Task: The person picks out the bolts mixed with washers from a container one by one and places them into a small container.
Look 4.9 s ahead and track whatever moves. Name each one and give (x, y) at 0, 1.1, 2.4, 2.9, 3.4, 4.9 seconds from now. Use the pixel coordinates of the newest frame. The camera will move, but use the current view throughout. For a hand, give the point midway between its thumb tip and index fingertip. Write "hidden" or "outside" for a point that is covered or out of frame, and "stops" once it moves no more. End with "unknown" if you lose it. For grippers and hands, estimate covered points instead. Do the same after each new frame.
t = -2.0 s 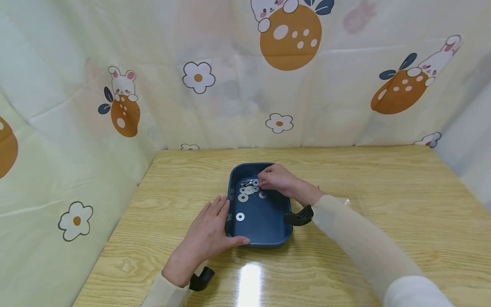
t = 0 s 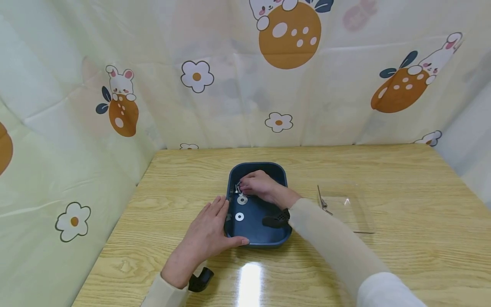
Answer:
silver bolt: (239, 188) (237, 197) (260, 187) (282, 183) (303, 184) (333, 199)
left hand: (246, 216) (247, 216) (253, 215) (276, 215) (300, 218) (345, 229)
right hand: (249, 179) (243, 190) (266, 181) (288, 178) (307, 179) (337, 191)

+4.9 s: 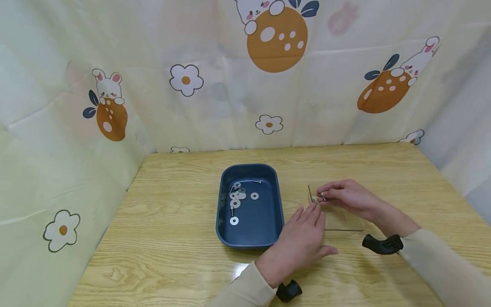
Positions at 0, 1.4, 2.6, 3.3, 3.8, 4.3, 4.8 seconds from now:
left hand: (335, 227) (326, 215) (323, 213) (297, 204) (268, 202) (250, 204) (243, 210)
right hand: (327, 191) (322, 194) (325, 186) (323, 180) (311, 179) (291, 183) (277, 187)

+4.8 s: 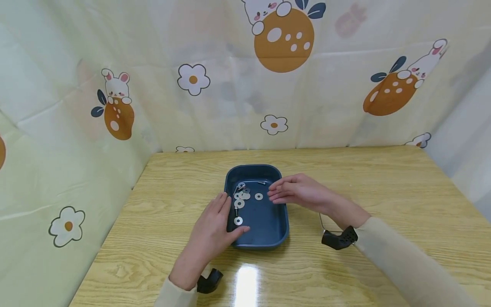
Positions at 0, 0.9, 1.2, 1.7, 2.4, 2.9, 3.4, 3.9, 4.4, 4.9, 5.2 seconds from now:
silver bolt: (237, 212) (237, 212) (237, 212) (237, 212) (232, 213) (231, 214) (232, 213) (239, 208) (250, 203) (267, 197) (281, 195)
right hand: (281, 188) (257, 196) (253, 200) (246, 201) (239, 204) (238, 206) (240, 206) (243, 201) (253, 195) (269, 191) (284, 188)

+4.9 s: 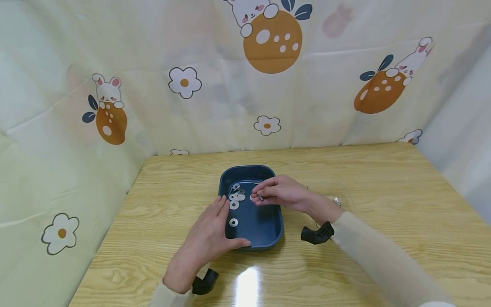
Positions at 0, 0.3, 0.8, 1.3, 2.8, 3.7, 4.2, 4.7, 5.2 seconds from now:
silver bolt: (260, 198) (274, 195) (297, 193) (314, 195) (315, 207) stops
left hand: (247, 217) (257, 218) (277, 218) (297, 223) (326, 220) (323, 216) (322, 215) (314, 211) (292, 204)
right hand: (263, 191) (277, 188) (299, 188) (315, 188) (321, 199) (323, 196) (324, 195) (323, 188) (317, 182)

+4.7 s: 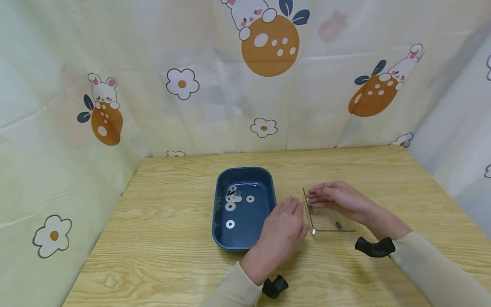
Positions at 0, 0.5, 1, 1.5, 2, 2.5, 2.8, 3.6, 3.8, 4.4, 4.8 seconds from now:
silver bolt: (253, 184) (253, 184) (253, 184) (253, 184) (253, 184) (253, 184) (253, 184) hidden hidden (243, 191) (236, 196)
left hand: (311, 211) (289, 205) (266, 204) (246, 206) (233, 213) (234, 220) (235, 221) unknown
right hand: (319, 190) (313, 183) (300, 179) (285, 178) (273, 176) (263, 174) (257, 176) (254, 184) (254, 183) (250, 184) (243, 189)

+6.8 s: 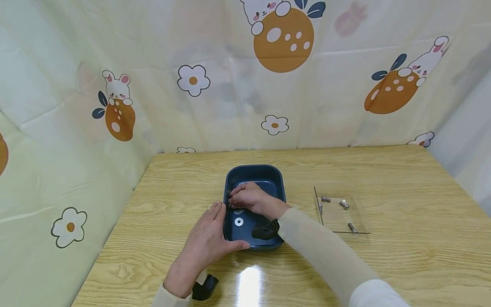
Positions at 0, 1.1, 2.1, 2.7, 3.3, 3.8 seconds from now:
silver bolt: hidden (239, 198) (265, 187) (288, 186) (314, 188) (327, 190)
right hand: (237, 196) (245, 191) (271, 182) (295, 179) (320, 180) (332, 182)

